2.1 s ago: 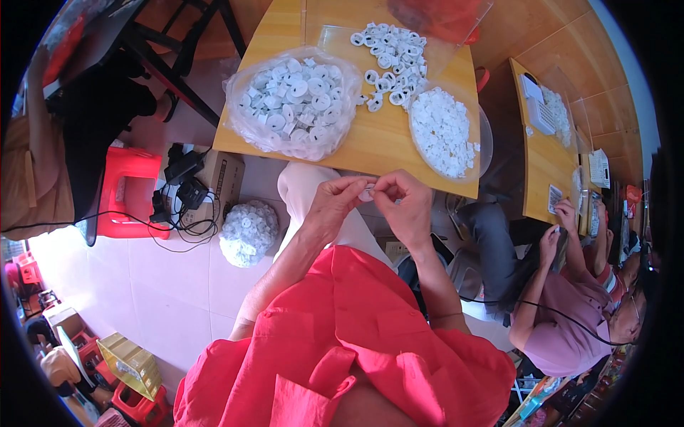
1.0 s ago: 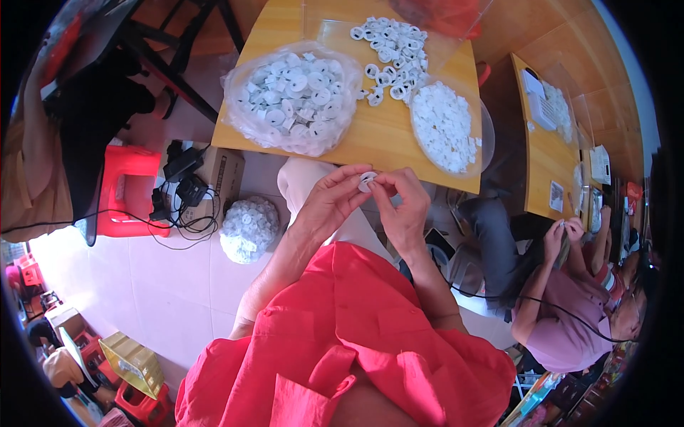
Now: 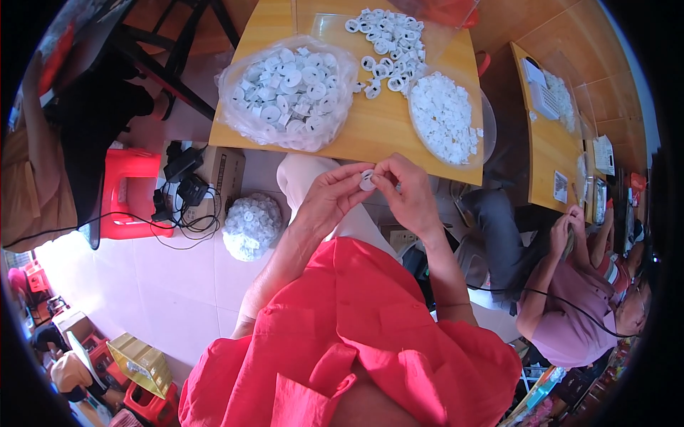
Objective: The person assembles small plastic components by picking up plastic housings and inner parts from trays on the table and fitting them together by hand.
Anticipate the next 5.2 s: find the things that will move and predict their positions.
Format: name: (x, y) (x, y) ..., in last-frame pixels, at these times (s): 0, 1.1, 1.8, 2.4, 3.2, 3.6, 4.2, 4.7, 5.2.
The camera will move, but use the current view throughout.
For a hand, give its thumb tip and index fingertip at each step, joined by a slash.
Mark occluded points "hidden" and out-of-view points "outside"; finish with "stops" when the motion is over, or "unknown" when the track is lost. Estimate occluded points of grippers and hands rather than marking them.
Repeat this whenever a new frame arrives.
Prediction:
round white plastic housing: (368, 180) (367, 183) (363, 176) (356, 176) (352, 180) hidden hidden hidden hidden
round white plastic housing: (358, 86) (358, 86) (358, 86) (358, 86) (358, 86) (358, 86) (358, 86) (359, 104) (361, 128)
left hand: (356, 175)/(369, 165) (358, 178)/(369, 169) (352, 172)/(363, 162) (353, 175)/(358, 166) (349, 176)/(349, 171) (274, 100)/(274, 85) (357, 95)/(362, 78) (362, 99)/(366, 85) (363, 142)/(360, 119)
right hand: (376, 178)/(380, 175) (375, 180)/(380, 178) (369, 176)/(374, 173) (363, 178)/(367, 173) (357, 179)/(360, 178) (375, 173)/(376, 166) (462, 154)/(462, 146) (475, 127)/(471, 123) (473, 131)/(472, 126)

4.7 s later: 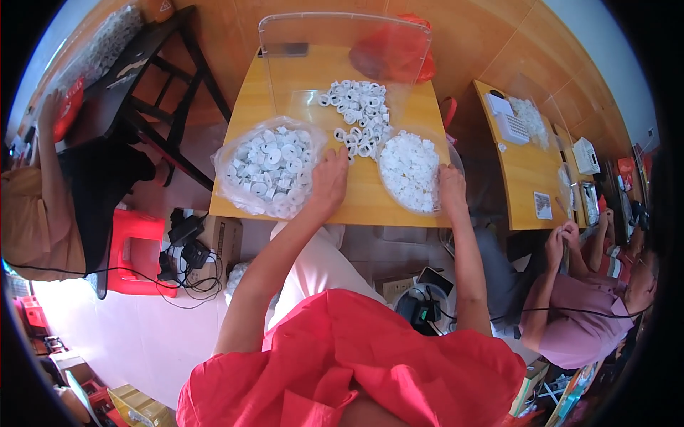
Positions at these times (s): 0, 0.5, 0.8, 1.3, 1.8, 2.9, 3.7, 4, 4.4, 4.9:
round white plastic housing: (336, 173) (335, 195) (336, 219) (335, 230) (334, 230) (332, 234) (331, 236) (332, 235) (335, 235) (341, 233)
small white plastic insert: hidden hidden (378, 213) (350, 223) (351, 223) (335, 236) (334, 238) (335, 238) (338, 237) hidden
left hand: (340, 167)/(341, 154) (339, 207)/(334, 188) (338, 229)/(333, 209) (336, 240)/(330, 220) (335, 241)/(330, 220) (328, 243)/(322, 225) (328, 245)/(320, 228) (329, 244)/(321, 229) (331, 245)/(327, 232) (333, 247)/(327, 223)
right hand: (446, 175)/(443, 171) (442, 179)/(441, 175) (383, 212)/(379, 202) (355, 226)/(353, 215) (355, 226)/(351, 213) (335, 246)/(341, 242) (333, 250)/(340, 244) (334, 249)/(341, 244) (336, 248)/(345, 228) (342, 245)/(347, 222)

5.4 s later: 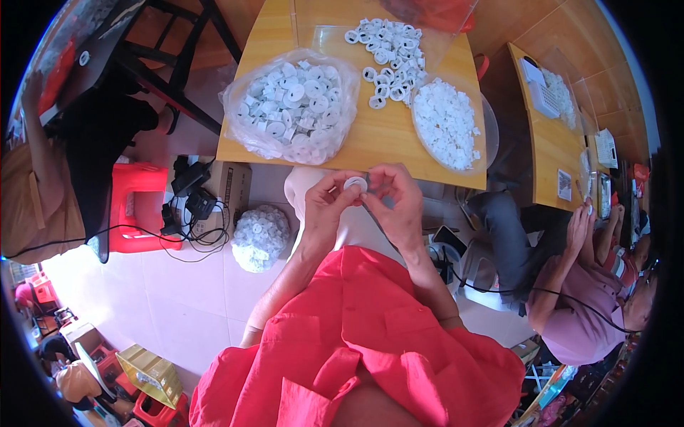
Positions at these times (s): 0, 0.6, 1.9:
left hand: (357, 188)/(358, 174) (357, 189)/(358, 179) (358, 97)/(357, 80)
right hand: (365, 193)/(371, 172) (361, 189)/(363, 185) (422, 163)/(421, 157)

